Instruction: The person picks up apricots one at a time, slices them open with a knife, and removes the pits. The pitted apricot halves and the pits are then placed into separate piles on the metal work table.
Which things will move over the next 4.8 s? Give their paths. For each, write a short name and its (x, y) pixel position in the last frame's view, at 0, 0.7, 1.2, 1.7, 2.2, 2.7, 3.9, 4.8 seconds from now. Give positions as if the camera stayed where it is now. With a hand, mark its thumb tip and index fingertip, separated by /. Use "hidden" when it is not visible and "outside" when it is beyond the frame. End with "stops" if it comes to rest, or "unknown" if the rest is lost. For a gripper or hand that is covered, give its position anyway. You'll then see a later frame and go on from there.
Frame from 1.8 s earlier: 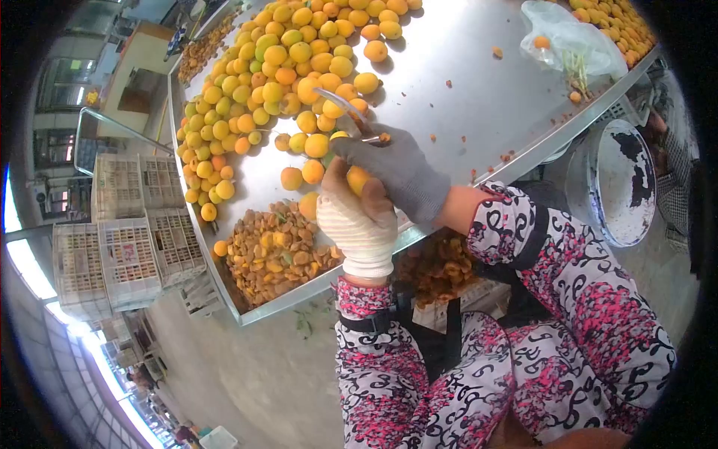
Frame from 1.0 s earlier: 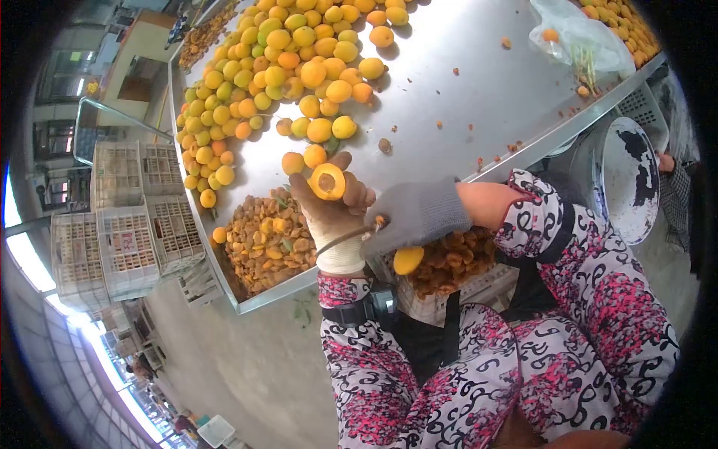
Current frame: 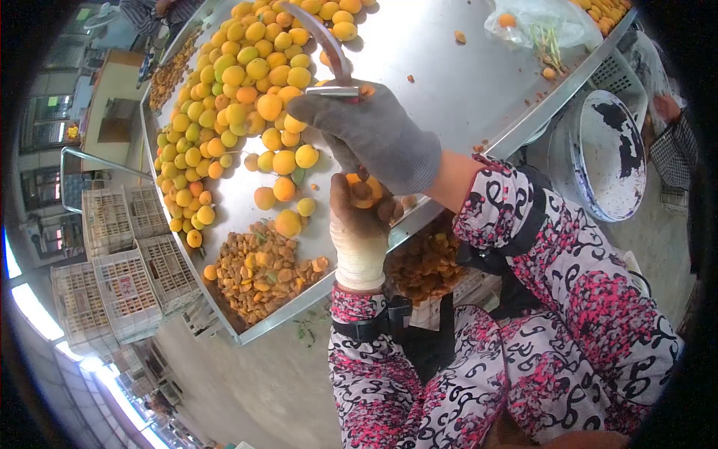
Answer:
curved knife with red handle: (343, 79) (364, 85) (311, 193) (328, 164) (335, 170) (322, 173) (318, 194) (316, 202)
yellow-orange apricot: (361, 190) (359, 211) (332, 210) (306, 208) (406, 259) hidden hidden hidden
orange blushed apricot: (285, 189) (285, 189) (285, 189) (285, 189) (285, 189) (288, 194) (276, 226) (280, 206)
left hand: (338, 179)/(360, 165) (329, 190)/(360, 189) (321, 212)/(300, 187) (286, 206)/(305, 188) (374, 245)/(367, 216) (295, 200)/(277, 184) (274, 237)/(264, 202) (255, 224)/(286, 185)
right hand: (291, 114)/(297, 129) (333, 75)/(369, 117) (311, 204)/(326, 195) (321, 195)/(321, 185) (336, 199)/(346, 177) (316, 196)/(335, 181) (322, 211)/(334, 198) (314, 222)/(330, 209)

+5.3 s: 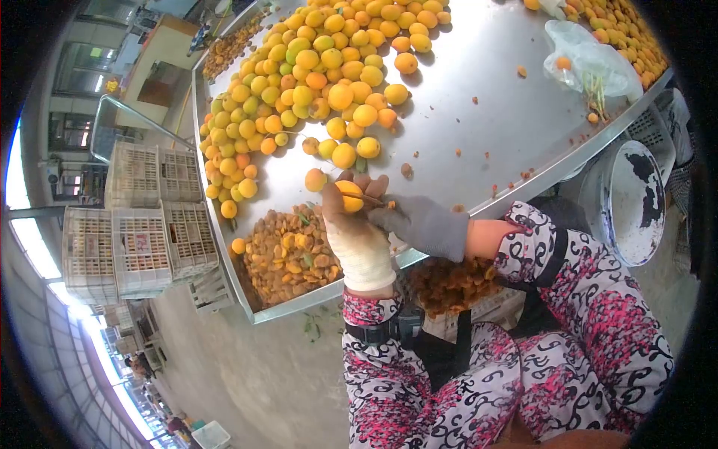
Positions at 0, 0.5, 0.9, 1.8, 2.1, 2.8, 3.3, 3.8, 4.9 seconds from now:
curved knife with red handle: (376, 202) (379, 188) (382, 189) (399, 148) (398, 142) (373, 135) (366, 176) (400, 113) (416, 126)
orange blushed apricot: (348, 196) (345, 183) (352, 189) (369, 197) (388, 193) hidden hidden (392, 183) (422, 237)
left hand: (326, 191)/(348, 177) (343, 192)/(350, 168) (329, 196)/(347, 174) (356, 197)/(329, 178) (388, 187)/(354, 164) (374, 202)/(354, 173) (372, 188)/(386, 163) (401, 189)/(385, 165) (412, 224)/(433, 218)
right hand: (378, 222)/(379, 217) (381, 205)/(379, 191) (398, 212)/(398, 195) (388, 176)/(398, 181) (387, 171)/(394, 180) (383, 161)/(399, 160) (386, 185)/(406, 176) (384, 145)/(384, 148) (404, 150)/(408, 157)

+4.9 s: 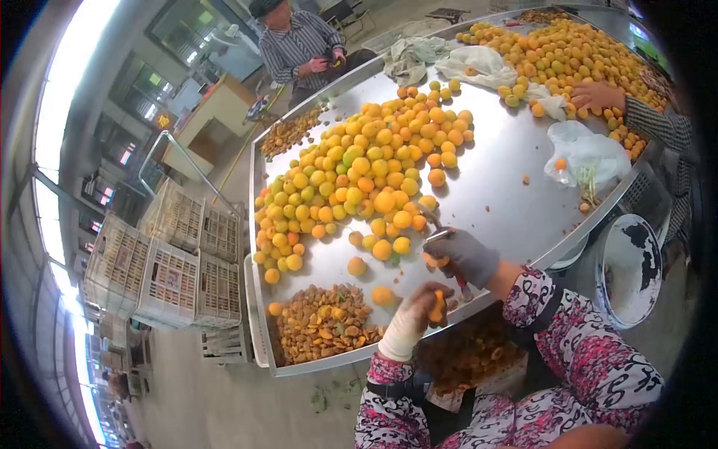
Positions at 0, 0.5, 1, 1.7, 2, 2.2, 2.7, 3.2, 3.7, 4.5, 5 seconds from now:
curved knife with red handle: (439, 228) (431, 240) (422, 247) (441, 237) (434, 238) (437, 231) (428, 240) (428, 241) (439, 219) (426, 235) (433, 231)
orange blushed apricot: (436, 305) (427, 293) (417, 282) (426, 268) (430, 262) (433, 257) (405, 270) (365, 268) (420, 292) hidden hidden
yellow apricot: (381, 249) (381, 249) (381, 249) (381, 249) (381, 249) (381, 249) (381, 249) (381, 249) (381, 249) (381, 249) (424, 256)
left hand: (431, 295)/(445, 294) (464, 325)/(459, 309) (414, 284)/(408, 265) (437, 265)/(430, 251) (453, 262)/(444, 247) (444, 262)/(434, 247) (408, 270)/(408, 261) (362, 270)/(373, 267) (420, 295)/(427, 289) (384, 260)/(370, 236) (438, 266)/(423, 245)
right hand: (429, 243)/(432, 249) (421, 256)/(423, 261) (419, 268)/(418, 264) (431, 256)/(424, 268) (428, 257)/(421, 267) (432, 258)/(426, 265) (428, 266)/(424, 262) (429, 262)/(428, 261) (433, 239)/(435, 243) (431, 252)/(432, 257) (436, 248)/(431, 256)

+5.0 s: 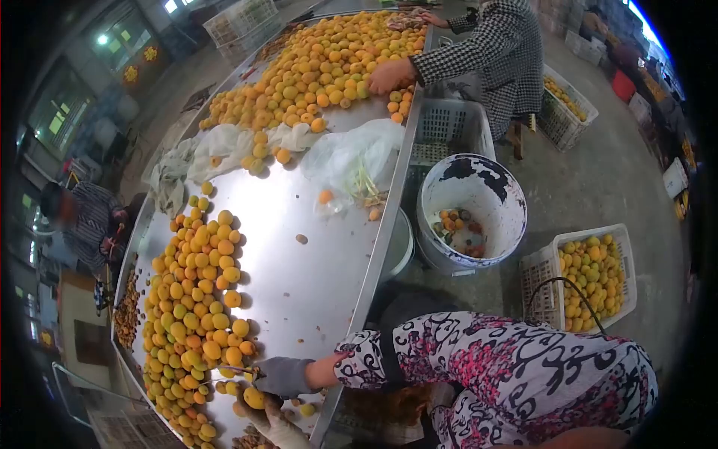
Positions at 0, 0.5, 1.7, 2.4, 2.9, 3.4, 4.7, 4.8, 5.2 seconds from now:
curved knife with red handle: (247, 372) (245, 367) (249, 390) (245, 388) (254, 395) (261, 401) (259, 382) (257, 384) (271, 400)
yellow apricot: (255, 397) (250, 396) (261, 403) (251, 418) (265, 414) (277, 418) (254, 405) (251, 409) (247, 416)
left hand: (268, 401)/(248, 389) (264, 399)/(236, 387) (273, 411)/(254, 395) (255, 428)/(244, 401) (268, 421)/(259, 400) (264, 422)/(270, 405) (263, 408)/(244, 397) (259, 409)/(240, 398) (257, 418)/(235, 404)
right hand: (257, 386)/(265, 385) (252, 388)/(253, 387) (260, 410)/(257, 401) (248, 398)/(254, 399) (257, 404)/(264, 402) (262, 411)/(279, 406) (263, 395)/(260, 388) (261, 397)/(262, 388) (277, 412)/(283, 399)

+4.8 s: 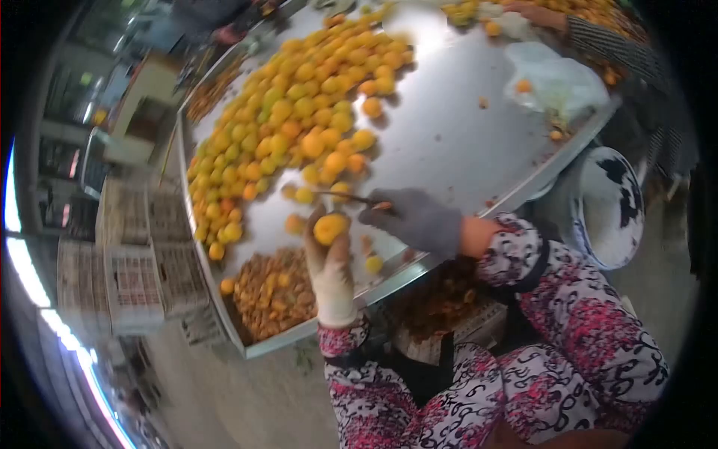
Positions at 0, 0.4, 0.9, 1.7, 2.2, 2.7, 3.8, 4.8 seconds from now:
curved knife with red handle: (368, 202) (367, 231) (362, 232) (363, 219) (360, 226) (358, 228) (355, 233) (353, 243)
yellow apricot: (331, 229) (322, 235) (334, 233) (344, 223) (334, 223) (334, 228) (341, 226) (294, 239)
left hand: (341, 235)/(324, 210) (336, 244)/(311, 213) (324, 242)/(333, 221) (334, 232)/(349, 204) (331, 225)/(348, 211) (326, 234)/(326, 214) (351, 237)/(329, 217) (309, 240)/(296, 225)
right hand: (367, 219)/(366, 211) (367, 250)/(378, 238) (375, 252)/(368, 236) (370, 239)/(368, 229) (356, 239)/(365, 232) (354, 242)/(372, 236) (349, 247)/(353, 246) (345, 253)/(358, 247)

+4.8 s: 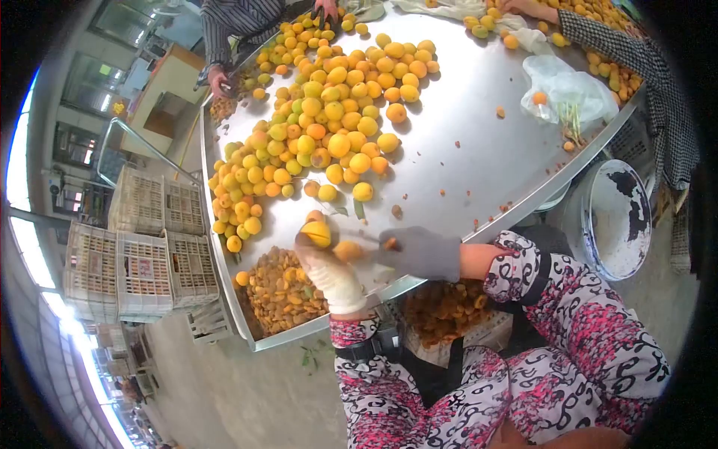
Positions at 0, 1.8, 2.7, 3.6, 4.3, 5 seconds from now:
curved knife with red handle: (376, 240) (418, 212) (409, 265) (423, 145) (424, 133) (432, 142)
yellow apricot: (316, 233) (417, 260) (353, 296) (407, 242) (414, 238) (416, 243)
left hand: (331, 235)/(319, 220) (419, 269)/(402, 242) (330, 289)/(364, 276) (381, 223)/(411, 228) (412, 234)/(398, 213) (404, 225)/(419, 217)
right hand: (368, 248)/(380, 245) (411, 240)/(400, 224) (406, 280)/(418, 274) (384, 158)/(391, 179) (404, 142)/(390, 151) (416, 134)/(408, 157)

